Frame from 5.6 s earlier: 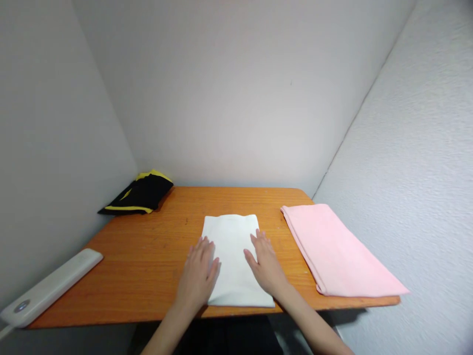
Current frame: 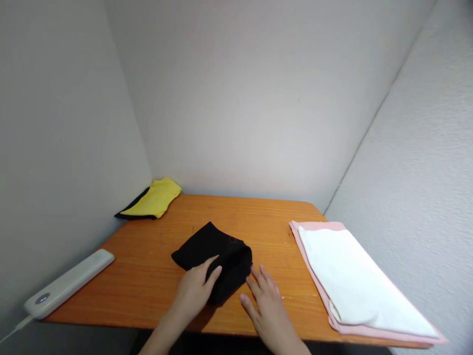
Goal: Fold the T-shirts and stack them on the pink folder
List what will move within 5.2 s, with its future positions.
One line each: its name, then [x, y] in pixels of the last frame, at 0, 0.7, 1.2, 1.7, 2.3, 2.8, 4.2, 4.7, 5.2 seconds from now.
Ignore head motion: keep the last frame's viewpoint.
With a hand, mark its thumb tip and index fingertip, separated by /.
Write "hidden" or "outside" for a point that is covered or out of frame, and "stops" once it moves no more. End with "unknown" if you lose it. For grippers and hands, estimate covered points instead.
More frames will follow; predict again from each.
black T-shirt with heart print: [216, 258] [237, 316] [232, 285] [231, 278] [231, 264] [229, 268] [227, 264] [235, 276] [224, 279]
left hand: [222, 270]/[222, 259] [160, 324]/[166, 298] [171, 218]/[171, 207] [203, 239]/[203, 226] [204, 228]/[203, 216] [225, 240]/[225, 229] outside/[289, 305] [288, 343]/[285, 330] [211, 320]/[209, 322]
right hand: [242, 297]/[243, 280] [304, 315]/[301, 311] [284, 218]/[289, 214] [250, 237]/[254, 225] [250, 226]/[252, 216] [223, 247]/[228, 231] [264, 218]/[266, 213] [273, 225]/[278, 225] [231, 205]/[236, 199]

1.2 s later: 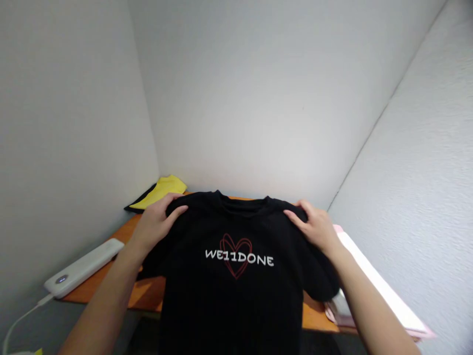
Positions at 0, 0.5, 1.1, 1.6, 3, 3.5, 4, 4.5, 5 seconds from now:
black T-shirt with heart print: [235, 276] [233, 269] [233, 255] [232, 260] [229, 257] [230, 270] [211, 271] [205, 274] [201, 274]
left hand: [186, 208]/[184, 199] [208, 233]/[208, 221] [209, 223]/[209, 212] [229, 235]/[229, 225] [296, 339]/[288, 294] [287, 327]/[285, 316] [221, 299]/[219, 301] [178, 312]/[176, 318] [177, 313]/[179, 310]
right hand: [288, 213]/[292, 211] [252, 234]/[256, 223] [253, 224]/[255, 214] [228, 241]/[232, 227] [266, 217]/[268, 212] [275, 223]/[279, 224] [236, 202]/[241, 197] [204, 213]/[210, 209] [206, 219]/[208, 220]

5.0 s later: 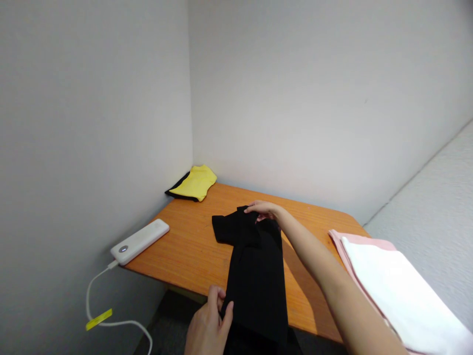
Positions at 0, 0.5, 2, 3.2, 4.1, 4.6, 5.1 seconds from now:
black T-shirt with heart print: [256, 271] [255, 268] [254, 261] [255, 260] [263, 270] [279, 285] [278, 281]
left hand: [225, 302]/[226, 300] [223, 280]/[222, 288] [254, 212]/[249, 216] [238, 248]/[255, 235] [249, 258]/[258, 243] [245, 340]/[268, 285] [240, 303]/[270, 292]
right hand: [244, 214]/[245, 215] [247, 215]/[246, 211] [239, 240]/[243, 219] [241, 219]/[236, 210] [251, 230]/[249, 214] [308, 313]/[291, 282] [332, 342]/[300, 308]

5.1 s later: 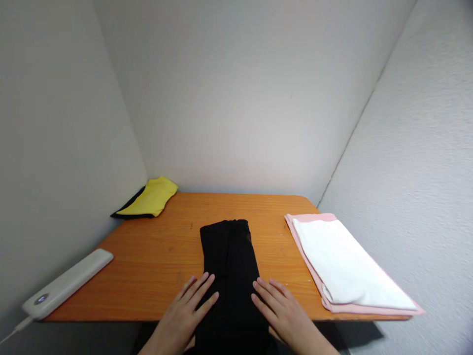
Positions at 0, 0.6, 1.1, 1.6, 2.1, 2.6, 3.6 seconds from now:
black T-shirt with heart print: [231, 281] [227, 264] [225, 259] [225, 261] [234, 278] [295, 265] [345, 256]
left hand: [193, 316]/[220, 296] [209, 254]/[207, 260] [220, 247]/[220, 232] [221, 257]/[217, 240] unknown
right hand: [281, 323]/[251, 301] [249, 258]/[252, 271] [231, 260]/[235, 240] [224, 270]/[231, 247] [257, 286]/[266, 268] [328, 272]/[325, 268] [387, 276]/[384, 267]

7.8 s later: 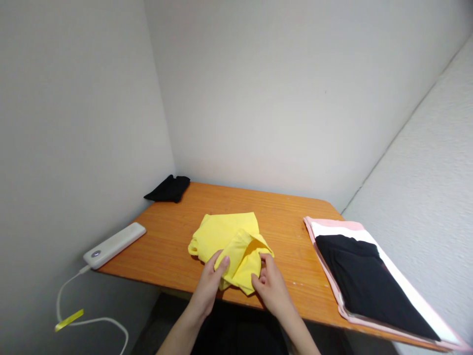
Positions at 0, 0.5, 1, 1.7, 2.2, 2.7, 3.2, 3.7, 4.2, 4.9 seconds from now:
yellow T-shirt: [231, 248] [254, 271] [259, 252] [237, 255] [234, 259] [236, 261] [235, 260] [237, 256] [247, 250] [247, 250]
left hand: [228, 258]/[228, 250] [152, 234]/[151, 226] [148, 150]/[137, 142] [210, 231]/[203, 233] [204, 246]/[203, 254] [186, 252]/[182, 252] [213, 220]/[209, 212] [218, 212]/[211, 203] [256, 256]/[254, 235] [324, 333]/[324, 294]
right hand: [253, 275]/[254, 259] [353, 276]/[341, 268] [381, 177]/[374, 164] [267, 248]/[271, 247] [270, 259]/[274, 273] [279, 273]/[284, 285] [256, 232]/[266, 221] [260, 221]/[267, 212] [469, 331]/outside unknown

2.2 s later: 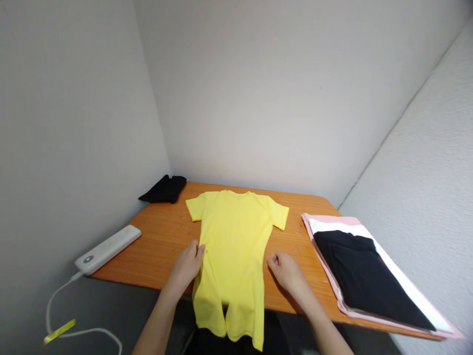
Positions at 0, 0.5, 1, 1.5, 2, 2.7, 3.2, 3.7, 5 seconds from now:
yellow T-shirt: [233, 258] [235, 260] [234, 259] [236, 255] [247, 249] stops
left hand: [203, 246]/[201, 255] [184, 253]/[180, 253] [211, 219]/[206, 211] [216, 211]/[208, 202] [256, 255]/[252, 233] [325, 329]/[323, 290] [307, 309]/[303, 276] [301, 302]/[295, 271] unknown
right hand: [270, 257]/[274, 270] [279, 271]/[284, 283] [254, 230]/[264, 219] [259, 219]/[266, 209] [469, 323]/outside unknown

